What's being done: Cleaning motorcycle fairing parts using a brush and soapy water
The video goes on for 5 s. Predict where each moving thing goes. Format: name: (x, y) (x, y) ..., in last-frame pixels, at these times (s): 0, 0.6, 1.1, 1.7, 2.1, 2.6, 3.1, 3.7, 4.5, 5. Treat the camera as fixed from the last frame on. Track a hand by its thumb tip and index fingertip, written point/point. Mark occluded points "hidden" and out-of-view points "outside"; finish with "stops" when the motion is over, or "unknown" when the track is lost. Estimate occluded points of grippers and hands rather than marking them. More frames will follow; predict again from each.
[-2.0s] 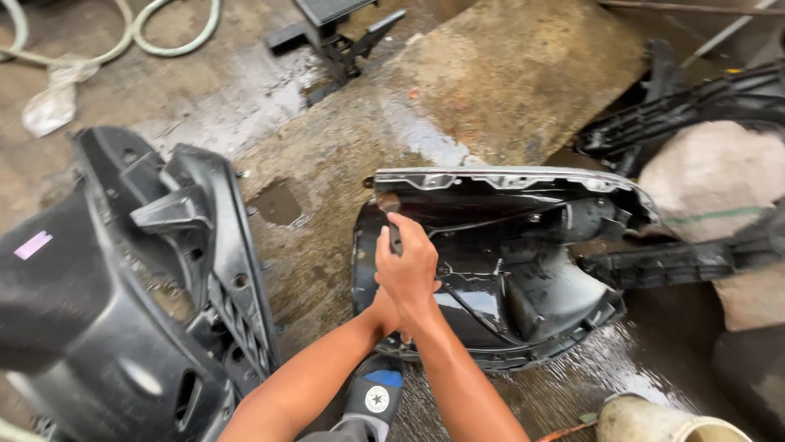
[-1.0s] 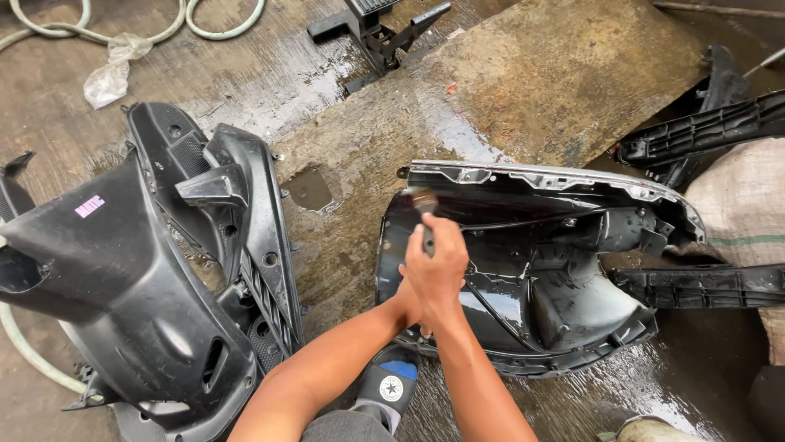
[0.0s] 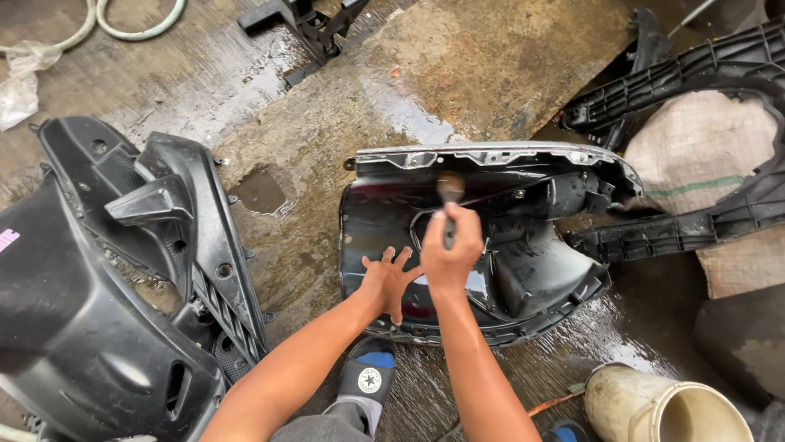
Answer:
dark-handled paintbrush: (450, 206) (451, 208) (488, 206) (459, 228) (445, 244) (465, 250) (421, 239) (433, 245) (443, 248) (449, 252)
left hand: (392, 322)/(424, 265) (394, 321)/(426, 263) (395, 320)/(426, 263) (392, 318)/(425, 260) (390, 323)/(422, 264) (391, 324)/(416, 259) (393, 323)/(409, 256) stops
right hand: (443, 214)/(444, 209) (444, 217)/(444, 211) (481, 210)/(481, 205) (458, 235)/(459, 230) (444, 252)/(444, 244) (453, 254)/(451, 249) (418, 247)/(416, 249) (430, 252)/(428, 257) (453, 251)/(444, 251) (454, 256)/(445, 257)

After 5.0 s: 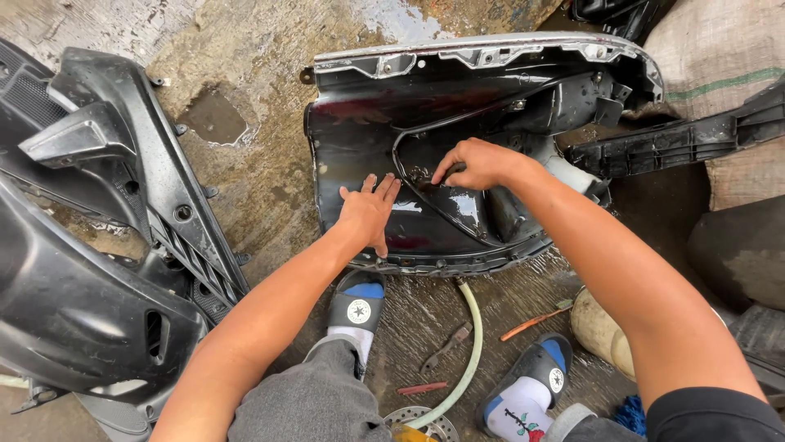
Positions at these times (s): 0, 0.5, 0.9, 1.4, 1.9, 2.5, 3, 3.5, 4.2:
dark-handled paintbrush: (442, 173) (512, 180) (755, 332) (671, 280) (658, 238) (661, 268) (627, 268) (710, 269) (526, 281)
cream plastic bucket: (632, 334) (632, 334) (632, 334) (639, 320) (637, 277) stops
glossy black fairing with silver edge: (466, 152) (453, 147) (436, 128) (430, 127) (435, 127) (430, 128) (434, 126) (429, 132) (437, 130)
left hand: (381, 254)/(397, 180) (380, 253)/(395, 179) (367, 244)/(389, 168) (368, 240)/(380, 171) (371, 243)/(384, 174) (358, 241)/(380, 168) (360, 239)/(381, 168) (365, 245)/(377, 176) (365, 244)/(378, 171)
right hand: (447, 177)/(436, 179) (519, 197)/(506, 192) (765, 327)/(754, 308) (666, 282)/(658, 276) (651, 245)/(647, 229) (660, 278)/(654, 277) (615, 284)/(618, 295) (714, 278)/(713, 276) (525, 283)/(533, 265)

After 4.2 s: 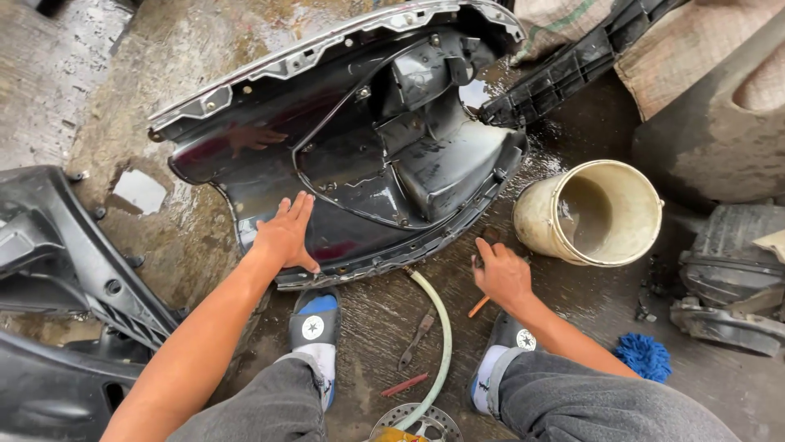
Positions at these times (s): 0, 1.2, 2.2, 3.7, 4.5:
dark-handled paintbrush: (480, 259) (411, 172) (407, 179) (403, 200) (412, 190)
glossy black fairing with silver edge: (350, 145) (357, 161) (358, 166) (357, 172) (357, 163)
right hand: (479, 261)/(482, 242) (401, 179)/(403, 170) (404, 189)/(413, 187) (402, 207)/(406, 202) (409, 198)/(408, 191)

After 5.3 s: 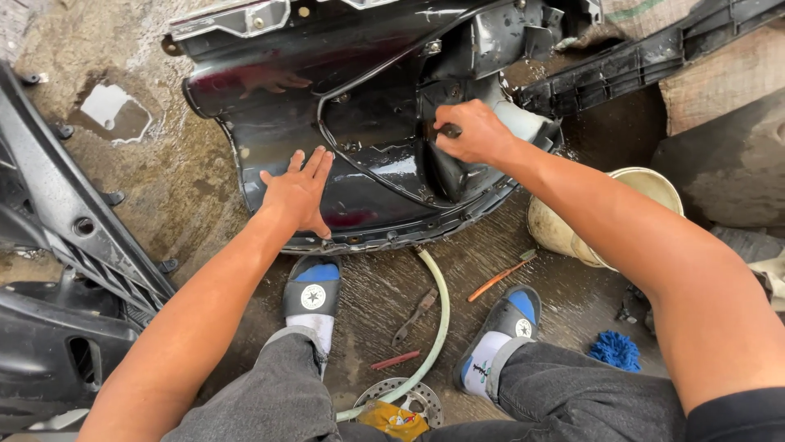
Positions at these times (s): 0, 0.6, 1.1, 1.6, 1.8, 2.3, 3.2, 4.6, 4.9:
dark-handled paintbrush: (446, 131) (445, 184) (451, 191) (482, 160) (459, 141) (464, 156) (429, 154) (510, 198) (474, 228)
right hand: (438, 140)/(439, 129) (444, 196)/(447, 194) (455, 201)/(454, 197) (483, 170)/(477, 166) (463, 152)/(457, 146) (460, 166)/(458, 160) (429, 164)/(429, 162) (504, 205)/(504, 195) (477, 234)/(475, 225)

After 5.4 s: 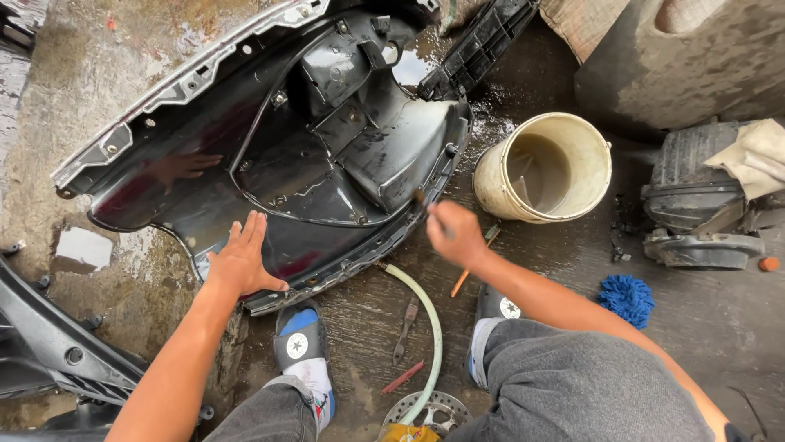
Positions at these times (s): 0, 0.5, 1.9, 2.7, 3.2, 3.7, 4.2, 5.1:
dark-handled paintbrush: (432, 212) (433, 211) (533, 143) (262, 191) (259, 195) (256, 197) (268, 179) (577, 119)
glossy black fairing with silver edge: (286, 150) (285, 154) (260, 155) (251, 170) (249, 170) (246, 169) (250, 170) (289, 163)
left hand: (284, 286)/(262, 218) (284, 285)/(263, 218) (279, 292)/(257, 216) (278, 291)/(253, 217) (277, 292)/(252, 218) (275, 291)/(249, 218) (275, 290)/(251, 217) (244, 279)/(231, 242)
right hand: (430, 220)/(426, 214) (430, 216)/(424, 209) (520, 158)/(527, 148) (264, 197)/(271, 199) (261, 211)/(261, 209) (254, 208)/(260, 206) (265, 193)/(265, 189) (565, 127)/(564, 120)

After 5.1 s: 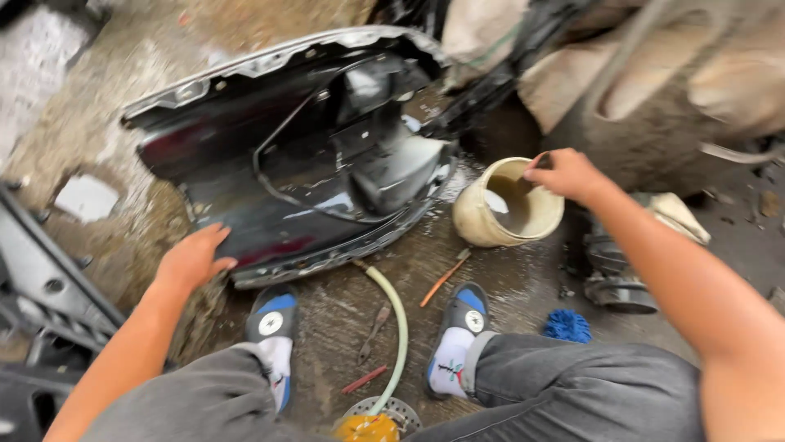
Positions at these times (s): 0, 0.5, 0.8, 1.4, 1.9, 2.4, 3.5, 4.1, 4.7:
dark-handled paintbrush: (535, 171) (498, 197) (461, 155) (216, 315) (223, 309) (229, 302) (252, 270) (235, 264) (241, 267)
left hand: (227, 266)/(223, 230) (192, 281)/(192, 252) (199, 283)/(192, 242) (219, 255)/(213, 267) (218, 258)/(210, 271) (222, 259)/(213, 272) (216, 257)/(213, 268) (211, 256)/(206, 258) (208, 256)/(204, 256)
right hand: (526, 175)/(526, 171) (500, 202)/(497, 196) (464, 166)/(454, 157) (218, 315)/(210, 307) (217, 309)/(220, 306) (225, 307)/(225, 305) (246, 276)/(247, 274) (234, 270)/(239, 274) (236, 279)/(240, 277)

